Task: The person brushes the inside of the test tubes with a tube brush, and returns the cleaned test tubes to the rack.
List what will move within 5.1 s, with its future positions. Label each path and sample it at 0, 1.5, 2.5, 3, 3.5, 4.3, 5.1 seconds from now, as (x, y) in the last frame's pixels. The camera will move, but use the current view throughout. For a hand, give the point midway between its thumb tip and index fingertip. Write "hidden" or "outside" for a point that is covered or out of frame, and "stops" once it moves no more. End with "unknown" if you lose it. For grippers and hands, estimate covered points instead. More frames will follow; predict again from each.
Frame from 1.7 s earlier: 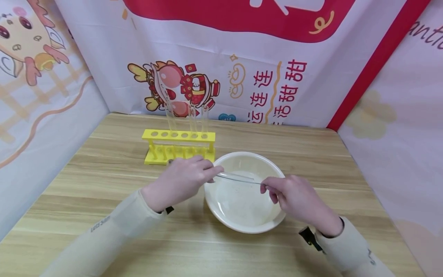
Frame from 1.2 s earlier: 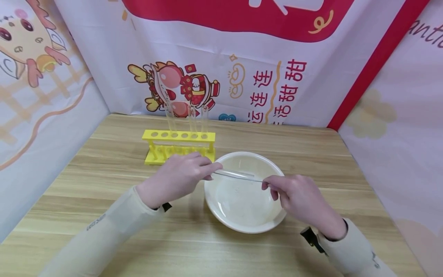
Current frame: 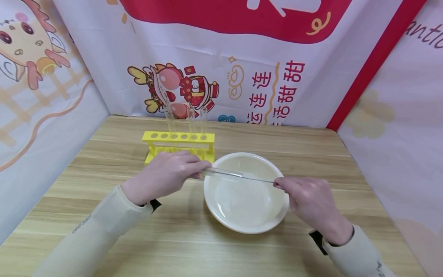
wire tube brush: (237, 176) (245, 173) (247, 174) (252, 175) (263, 176) (293, 184) (284, 183)
clear glass test tube: (198, 167) (189, 164) (188, 164) (186, 165) (185, 164) (181, 157) (183, 155)
left hand: (203, 172) (195, 171) (192, 171) (192, 172) (192, 172) (193, 167) (199, 164)
right hand: (273, 185) (287, 176) (292, 177) (294, 178) (304, 179) (340, 185) (327, 185)

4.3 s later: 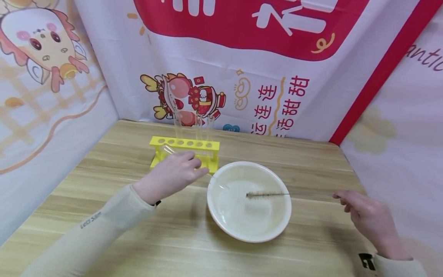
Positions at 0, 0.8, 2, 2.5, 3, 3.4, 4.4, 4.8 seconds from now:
wire tube brush: (295, 195) (286, 193) (284, 191) (283, 192) (282, 193) (281, 194) (279, 196) (272, 196)
clear glass test tube: (187, 162) (190, 160) (149, 109) (151, 112) (155, 119) (158, 126) (159, 136) (160, 135)
left hand: (198, 173) (205, 169) (149, 110) (154, 114) (157, 121) (160, 127) (161, 135) (153, 129)
right hand: (341, 198) (328, 197) (321, 199) (319, 199) (317, 200) (316, 200) (313, 202) (304, 202)

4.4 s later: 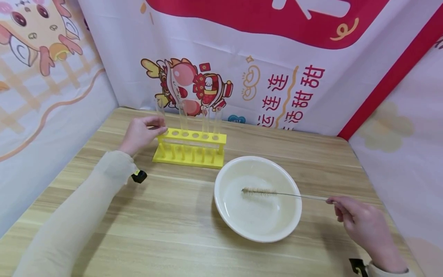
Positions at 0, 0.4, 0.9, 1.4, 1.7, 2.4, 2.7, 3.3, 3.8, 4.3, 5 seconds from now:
wire tube brush: (291, 195) (283, 195) (276, 198) (276, 197) (276, 199) (290, 189) (291, 190) (291, 193) (289, 192) (288, 192) (280, 192)
clear glass test tube: (184, 128) (184, 128) (184, 128) (184, 128) (184, 126) (177, 97) (184, 105) (191, 161) (197, 164) (200, 167) (205, 166)
left hand: (164, 126) (156, 119) (171, 121) (182, 120) (187, 122) (186, 105) (191, 109) (199, 167) (204, 168) (208, 172) (213, 170)
right hand: (327, 202) (318, 202) (311, 203) (312, 204) (309, 206) (328, 203) (327, 204) (329, 208) (331, 209) (330, 209) (320, 210)

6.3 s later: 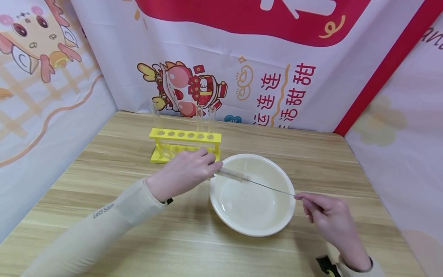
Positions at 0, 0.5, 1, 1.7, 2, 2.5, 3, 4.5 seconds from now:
wire tube brush: (259, 184) (251, 181) (233, 178) (226, 176) (226, 175) (228, 174) (229, 172) (246, 175)
clear glass test tube: (207, 165) (205, 165) (215, 170) (219, 171) (219, 169) (222, 168) (219, 166) (209, 164)
left hand: (213, 169) (215, 172) (224, 173) (228, 174) (228, 173) (221, 168) (220, 168) (212, 170)
right hand: (296, 200) (289, 197) (269, 194) (260, 195) (261, 198) (263, 201) (273, 193) (296, 186)

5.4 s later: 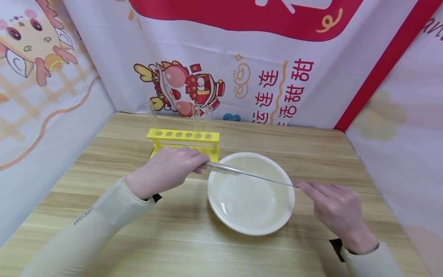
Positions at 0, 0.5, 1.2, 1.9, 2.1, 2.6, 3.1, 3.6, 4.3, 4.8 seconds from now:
wire tube brush: (253, 176) (256, 178) (255, 176) (251, 179) (248, 179) (246, 177) (245, 175) (244, 174) (245, 175) (222, 175)
clear glass test tube: (199, 162) (200, 163) (200, 163) (197, 165) (195, 164) (193, 162) (194, 161) (193, 160) (194, 161) (211, 171)
left hand: (203, 167) (203, 169) (203, 167) (200, 165) (198, 165) (197, 164) (198, 162) (196, 160) (199, 161) (214, 169)
right hand: (305, 186) (309, 187) (308, 190) (300, 194) (298, 196) (295, 196) (292, 195) (290, 193) (290, 193) (264, 196)

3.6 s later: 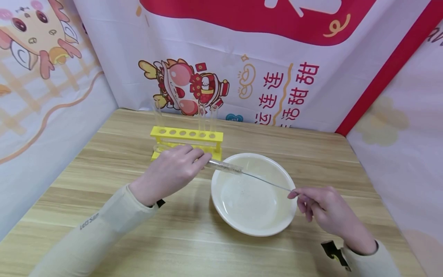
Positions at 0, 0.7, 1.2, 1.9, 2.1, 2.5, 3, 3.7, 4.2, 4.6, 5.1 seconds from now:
wire tube brush: (249, 175) (250, 176) (228, 175) (223, 173) (222, 173) (223, 172) (229, 173) (245, 174) (252, 175) (256, 175) (257, 177)
clear glass test tube: (199, 159) (200, 161) (217, 171) (217, 170) (216, 170) (213, 168) (211, 168) (204, 165) (201, 164) stops
left hand: (203, 160) (205, 161) (220, 169) (220, 171) (219, 171) (218, 171) (217, 171) (210, 169) (207, 170) stops
right hand: (295, 195) (295, 196) (270, 197) (261, 197) (261, 194) (271, 183) (275, 180) (291, 180) (297, 179) (304, 181) (309, 181)

